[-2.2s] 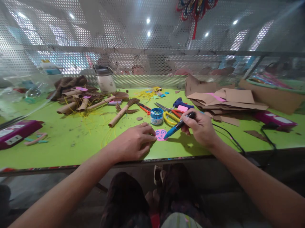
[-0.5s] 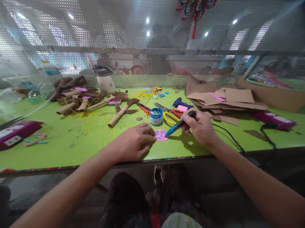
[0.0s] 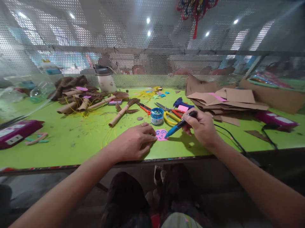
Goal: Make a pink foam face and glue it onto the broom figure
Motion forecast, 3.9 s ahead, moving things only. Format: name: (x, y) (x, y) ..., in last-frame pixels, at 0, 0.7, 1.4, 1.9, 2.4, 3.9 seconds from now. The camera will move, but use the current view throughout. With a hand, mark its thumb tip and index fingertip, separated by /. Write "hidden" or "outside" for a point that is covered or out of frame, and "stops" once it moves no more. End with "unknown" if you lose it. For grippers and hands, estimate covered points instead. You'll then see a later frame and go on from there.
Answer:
blue and black pen: (181, 125) (180, 124) (186, 117) (188, 111) (168, 100) (183, 122)
left hand: (150, 143)/(156, 146) (150, 143)/(157, 145) (150, 144)/(156, 145) (150, 144)/(153, 147) (147, 144)/(149, 149) (149, 143)/(156, 146)
right hand: (183, 115)/(185, 120) (183, 115)/(185, 120) (192, 109)/(193, 114) (195, 101)/(195, 107) (171, 90)/(174, 95) (187, 112)/(189, 117)

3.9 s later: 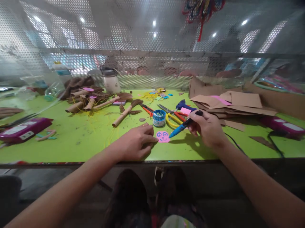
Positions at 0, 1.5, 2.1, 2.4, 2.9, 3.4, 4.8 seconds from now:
blue and black pen: (185, 125) (178, 128) (179, 127) (181, 126) (179, 128) (180, 128) (183, 126)
right hand: (189, 115)/(191, 121) (180, 120)/(182, 125) (181, 119)/(184, 124) (184, 117)/(186, 122) (181, 119)/(184, 124) (183, 119)/(185, 123) (188, 118)/(189, 122)

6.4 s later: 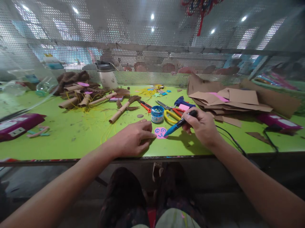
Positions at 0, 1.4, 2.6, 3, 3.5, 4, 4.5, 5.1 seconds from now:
blue and black pen: (180, 124) (180, 124) (183, 120) (182, 122) (185, 118) (188, 114) (176, 93) (164, 106)
right hand: (184, 115)/(185, 119) (183, 115)/(184, 119) (188, 112)/(189, 116) (187, 113)/(187, 117) (191, 110)/(190, 115) (195, 105)/(195, 113) (182, 84)/(184, 90) (169, 103)/(170, 96)

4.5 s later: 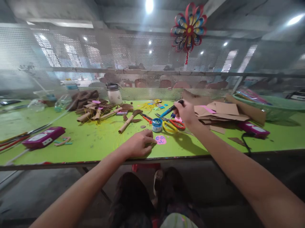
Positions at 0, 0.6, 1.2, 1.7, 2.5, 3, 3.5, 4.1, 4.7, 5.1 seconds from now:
blue and black pen: (172, 109) (164, 118) stops
left hand: (152, 146)/(158, 146) (151, 146)/(158, 147) (153, 145)/(158, 144) (155, 144)/(157, 136) (158, 145)/(157, 139) (160, 145)/(161, 138) (159, 145)/(160, 137) (154, 138)/(158, 137) (158, 133)/(157, 135) (157, 135)/(155, 138)
right hand: (175, 103)/(177, 106) (167, 116)/(168, 111) (164, 145)/(159, 132) (165, 145)/(158, 130) (164, 145)/(157, 131) (164, 145)/(157, 131) (166, 141)/(160, 130) (166, 142)/(159, 129) (165, 135)/(165, 135) (164, 137)/(165, 138)

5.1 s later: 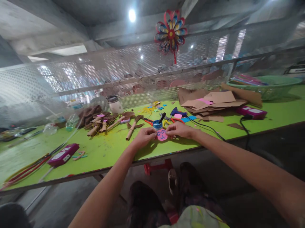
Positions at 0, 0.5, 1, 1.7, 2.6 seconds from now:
brown paper broom figure: (133, 127) (133, 127) (133, 127) (133, 127) (124, 119)
left hand: (159, 135)/(158, 138) (158, 134)/(158, 137) (158, 134)/(158, 137) (143, 126)/(144, 129) (128, 126)/(125, 126)

